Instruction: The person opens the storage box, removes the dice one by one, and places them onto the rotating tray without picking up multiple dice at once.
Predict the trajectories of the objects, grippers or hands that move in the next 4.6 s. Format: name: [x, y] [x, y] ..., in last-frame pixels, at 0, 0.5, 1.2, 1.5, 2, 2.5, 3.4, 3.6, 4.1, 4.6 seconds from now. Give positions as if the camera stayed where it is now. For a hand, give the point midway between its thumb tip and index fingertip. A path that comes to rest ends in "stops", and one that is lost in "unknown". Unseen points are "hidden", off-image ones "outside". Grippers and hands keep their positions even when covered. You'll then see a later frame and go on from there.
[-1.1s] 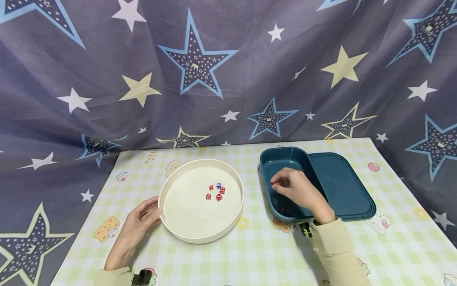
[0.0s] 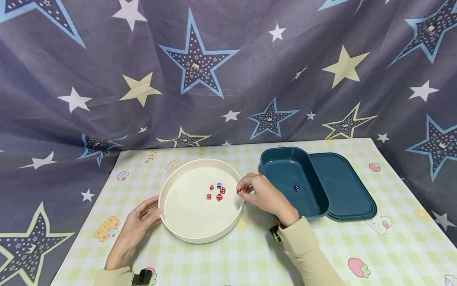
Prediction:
red die: [239, 191] [228, 196] [215, 206] stops
right hand: [232, 192] [223, 198] [210, 205] [211, 204] [220, 201] [232, 196] [253, 192] [259, 191] [270, 192] [276, 197]

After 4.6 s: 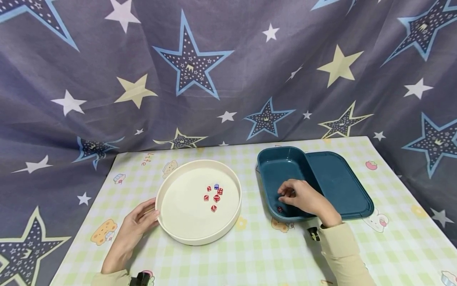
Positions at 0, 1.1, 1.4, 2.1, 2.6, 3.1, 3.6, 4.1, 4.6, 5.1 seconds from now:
red die: [280, 210] [280, 206] [279, 199] [274, 191] [262, 189] [249, 188] [237, 191] [228, 196] [225, 198] [223, 203]
right hand: [273, 197] [272, 204] [272, 200] [267, 193] [255, 191] [240, 190] [229, 193] [219, 197] stops

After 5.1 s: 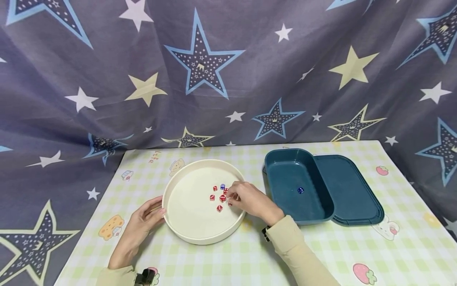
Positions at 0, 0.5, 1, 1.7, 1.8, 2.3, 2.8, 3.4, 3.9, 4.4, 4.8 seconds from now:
blue die: [301, 191] [301, 191] [301, 191] hidden hidden hidden hidden hidden hidden [292, 193] [290, 190]
right hand: [222, 199] [229, 193] [241, 189] [260, 187] [263, 186] [278, 186] [285, 185] [289, 185] [288, 191] [285, 193] [284, 189]

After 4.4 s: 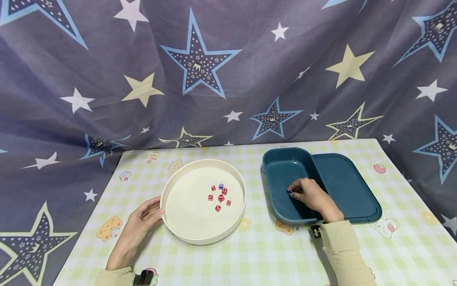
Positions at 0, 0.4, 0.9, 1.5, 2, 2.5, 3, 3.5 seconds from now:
blue die: [290, 192] [288, 189] [281, 184] [271, 181] [255, 187] [241, 192] [233, 193] [231, 193]
right hand: [283, 192] [282, 188] [274, 184] [261, 183] [246, 188] [234, 193] [224, 194] [222, 196]

